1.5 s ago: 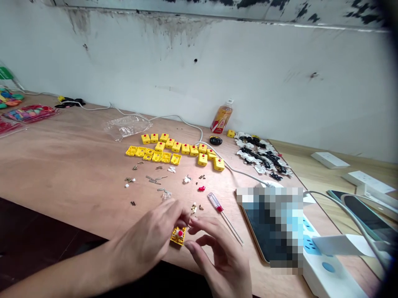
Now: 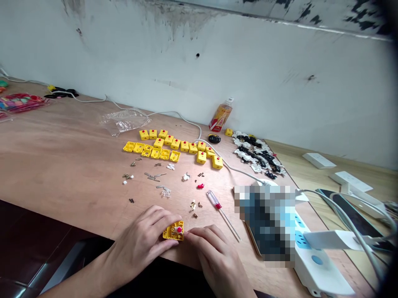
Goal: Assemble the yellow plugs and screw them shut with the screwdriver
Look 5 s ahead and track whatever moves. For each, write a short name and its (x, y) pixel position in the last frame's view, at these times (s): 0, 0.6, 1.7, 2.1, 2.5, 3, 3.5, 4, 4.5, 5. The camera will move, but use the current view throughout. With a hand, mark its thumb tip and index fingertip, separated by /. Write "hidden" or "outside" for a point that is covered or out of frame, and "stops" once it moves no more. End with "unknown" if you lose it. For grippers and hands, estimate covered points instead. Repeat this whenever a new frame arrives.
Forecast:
metal plug pin: hidden hidden hidden (160, 176) (165, 186) (173, 203) (185, 229) stops
left hand: (172, 237)/(182, 221) (173, 237)/(180, 222) (151, 201)/(157, 193) (154, 171)/(157, 174) (165, 174)/(172, 180) (172, 228)/(179, 252) (168, 218)/(175, 229) (171, 237)/(176, 232) (174, 237)/(176, 231) (135, 187)/(139, 184)
right hand: (197, 239)/(182, 236) (190, 246)/(178, 239) (213, 240)/(197, 233) (205, 236)/(193, 232) (210, 238)/(197, 231) (187, 248)/(184, 240) (195, 232)/(188, 231) (194, 225)/(183, 230) (196, 228)/(180, 232) (202, 236)/(189, 231)

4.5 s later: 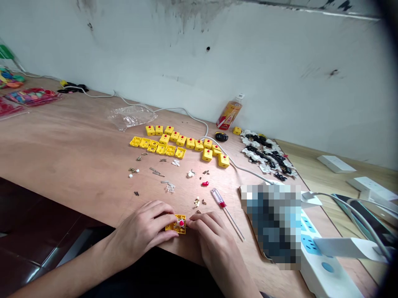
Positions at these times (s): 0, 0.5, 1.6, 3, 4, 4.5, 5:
small metal contact with white cap: (131, 175) hidden hidden (161, 182) stops
left hand: (177, 230)/(179, 226) (140, 180)/(145, 178) (142, 184)/(148, 184) (155, 184)/(157, 187) (168, 238)/(179, 225) (138, 182)/(145, 175) (136, 157)/(141, 158)
right hand: (199, 224)/(183, 226) (205, 232)/(192, 226) (199, 230)/(190, 222) (200, 230)/(191, 222) (202, 232)/(191, 227) (212, 216)/(204, 203) (210, 218)/(203, 208)

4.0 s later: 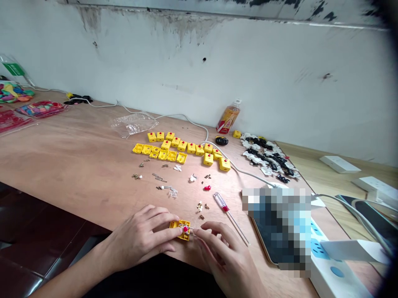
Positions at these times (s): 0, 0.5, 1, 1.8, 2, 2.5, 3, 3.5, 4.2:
left hand: (172, 244)/(182, 230) (142, 188)/(148, 181) (139, 164)/(144, 165) (123, 196)/(124, 196) (133, 206)/(137, 206) (173, 224)/(182, 219) (174, 222)/(183, 222) (178, 228)/(186, 218) (174, 221)/(181, 220)
right hand: (206, 237)/(195, 232) (215, 220)/(207, 208) (213, 222)/(206, 213) (215, 226)/(203, 219) (210, 231)/(199, 223) (202, 233)/(191, 228) (201, 234)/(189, 231) stops

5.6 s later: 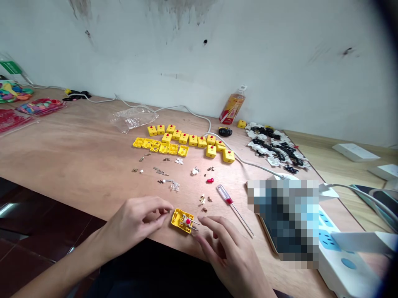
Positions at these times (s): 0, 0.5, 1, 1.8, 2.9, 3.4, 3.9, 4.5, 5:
open yellow plug with red button: (183, 220) (184, 221) (185, 222) (187, 222) (188, 223) (188, 223) (187, 224) (189, 225) (191, 227)
left hand: (164, 211)/(170, 212) (174, 218)/(180, 223) (176, 216)/(179, 223) (171, 215)/(181, 223) (181, 225)/(191, 225) (182, 219)/(184, 225) (178, 217)/(188, 220) (177, 214)/(187, 224) (180, 216)/(186, 228)
right hand: (202, 234)/(197, 219) (200, 235)/(192, 223) (199, 233)/(188, 220) (199, 232)/(186, 218) (200, 233)/(187, 220) stops

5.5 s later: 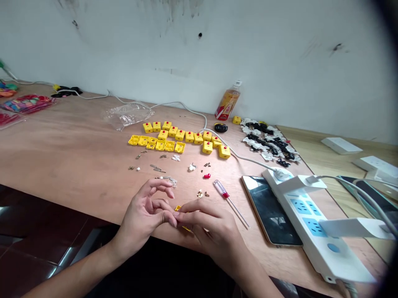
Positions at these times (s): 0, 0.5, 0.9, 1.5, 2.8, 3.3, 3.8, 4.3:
left hand: (181, 211)/(171, 189) (178, 225)/(177, 199) (180, 220)/(175, 201) (177, 219)/(173, 200) (174, 221)/(177, 212) (181, 235)/(185, 212) (179, 225)/(185, 213) (181, 224)/(186, 213)
right hand: (184, 219)/(173, 221) (188, 214)/(184, 223) (177, 211)/(185, 219) (179, 215)/(182, 220) (185, 224)/(181, 219) (198, 229)/(193, 226) (191, 224)/(186, 224) (193, 228)/(187, 228)

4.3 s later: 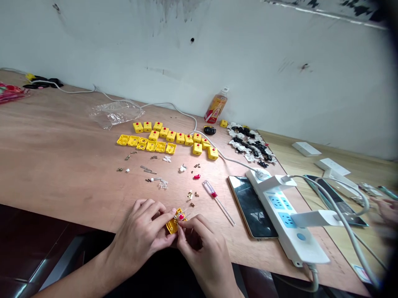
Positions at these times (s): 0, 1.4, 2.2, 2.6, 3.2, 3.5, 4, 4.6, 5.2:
screwdriver with clear and red handle: (216, 198) (216, 192) (229, 198) (229, 199) (230, 198) (231, 197) (231, 198) (246, 231) (233, 253)
left hand: (172, 225)/(177, 214) (170, 223)/(179, 221) (140, 169)/(151, 171) (148, 153)/(151, 156) (159, 155)/(161, 158) (184, 158)/(185, 161) (199, 163)/(197, 169) (190, 216)/(190, 221) (188, 233)/(185, 232)
right hand: (184, 229)/(178, 229) (222, 198)/(212, 180) (228, 205)/(231, 192) (233, 204)/(233, 195) (233, 204)/(234, 193) (233, 203)/(235, 193) (233, 204)/(235, 193) (241, 227)/(299, 235) (269, 263)/(218, 240)

